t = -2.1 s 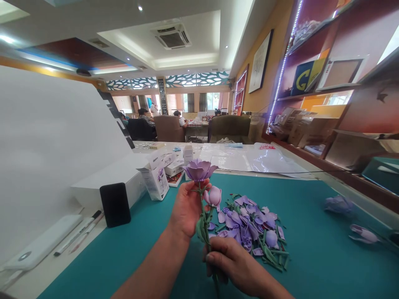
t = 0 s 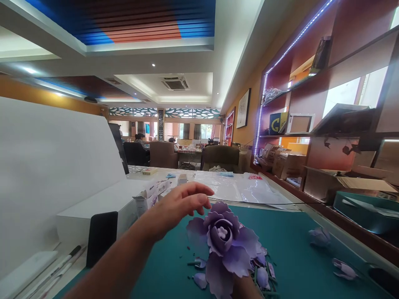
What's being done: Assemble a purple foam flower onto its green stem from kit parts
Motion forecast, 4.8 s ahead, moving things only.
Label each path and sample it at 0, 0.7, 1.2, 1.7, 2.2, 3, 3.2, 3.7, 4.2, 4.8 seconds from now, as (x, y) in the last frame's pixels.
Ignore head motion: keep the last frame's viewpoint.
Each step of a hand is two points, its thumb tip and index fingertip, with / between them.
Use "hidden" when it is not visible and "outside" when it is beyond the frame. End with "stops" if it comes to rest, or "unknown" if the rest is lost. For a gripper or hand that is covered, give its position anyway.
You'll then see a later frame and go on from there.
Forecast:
purple flower with green stem and pink bud: hidden (220, 259) (227, 231) (228, 225) (229, 227) (226, 227) (223, 231) (221, 238) (219, 238) (222, 230)
left hand: (206, 200)/(212, 199) (220, 209)/(214, 219) (205, 187)/(206, 189) (209, 234)/(226, 240) (203, 226)/(224, 231) (203, 207)/(213, 205) (215, 200)/(210, 205) (215, 200)/(206, 212) (234, 207)/(236, 214) (233, 187)/(239, 193)

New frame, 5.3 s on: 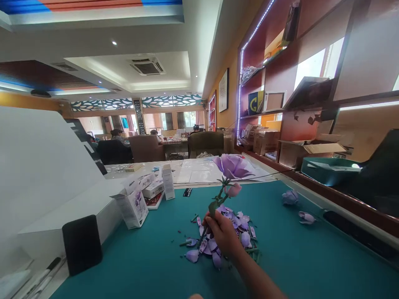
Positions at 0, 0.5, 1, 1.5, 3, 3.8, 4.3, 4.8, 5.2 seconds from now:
purple flower with green stem and pink bud: (222, 191) (217, 189) (221, 186) (216, 176) (214, 193) (212, 193) (208, 191) (215, 194) (215, 196)
right hand: (206, 217)/(204, 223) (205, 220)/(205, 225) (205, 224)/(209, 232) (205, 218)/(202, 223) (204, 226)/(206, 230) (203, 226)/(206, 229) (211, 215)/(215, 214) (227, 204)/(224, 202) (229, 203)/(225, 201)

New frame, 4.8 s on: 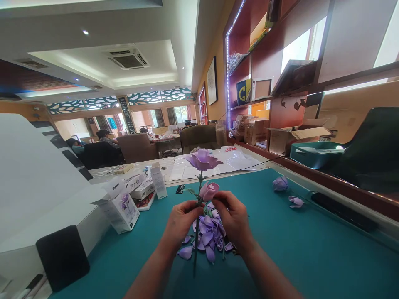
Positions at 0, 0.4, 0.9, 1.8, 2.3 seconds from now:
purple flower with green stem and pink bud: (201, 191) (202, 192) (193, 186) (185, 183) (185, 181)
left hand: (205, 209)/(206, 207) (207, 211)/(208, 207) (200, 198)/(200, 197) (176, 181)/(181, 187) (176, 185)/(181, 190)
right hand: (215, 200)/(211, 198) (216, 199)/(212, 197) (200, 210)/(199, 214) (192, 227)/(193, 236) (194, 224)/(195, 232)

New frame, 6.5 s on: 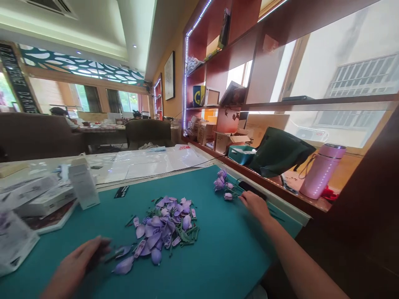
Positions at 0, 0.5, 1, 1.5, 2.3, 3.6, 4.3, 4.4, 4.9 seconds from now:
right hand: (240, 198)/(243, 202) (185, 204)/(190, 211) unknown

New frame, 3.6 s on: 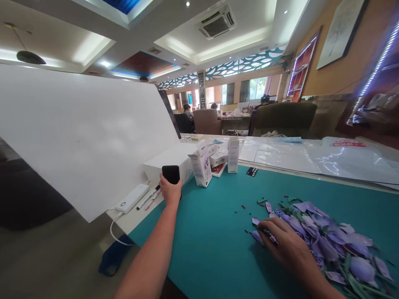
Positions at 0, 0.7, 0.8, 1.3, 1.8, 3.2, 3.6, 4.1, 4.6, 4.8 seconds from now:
left hand: (181, 178)/(161, 173) (174, 189)/(170, 182) (174, 190)/(171, 183) (167, 180)/(170, 183) (167, 180)/(172, 183) (177, 189)/(172, 184) (171, 182)/(171, 182) (172, 178)/(170, 178) stops

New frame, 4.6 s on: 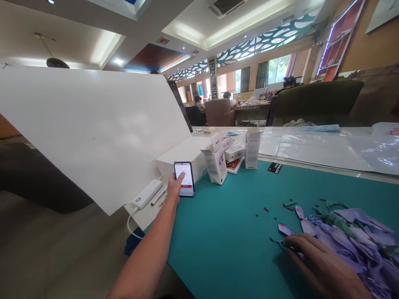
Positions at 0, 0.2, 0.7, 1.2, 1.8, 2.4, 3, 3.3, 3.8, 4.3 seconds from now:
left hand: (184, 172)/(182, 173) (184, 173)/(181, 172) (184, 174)/(182, 173) (186, 175)/(182, 173) (188, 176)/(181, 173) (182, 174)/(181, 174) (190, 183)/(182, 176) (189, 180)/(182, 176) (179, 174)/(181, 176) (175, 173)/(181, 174)

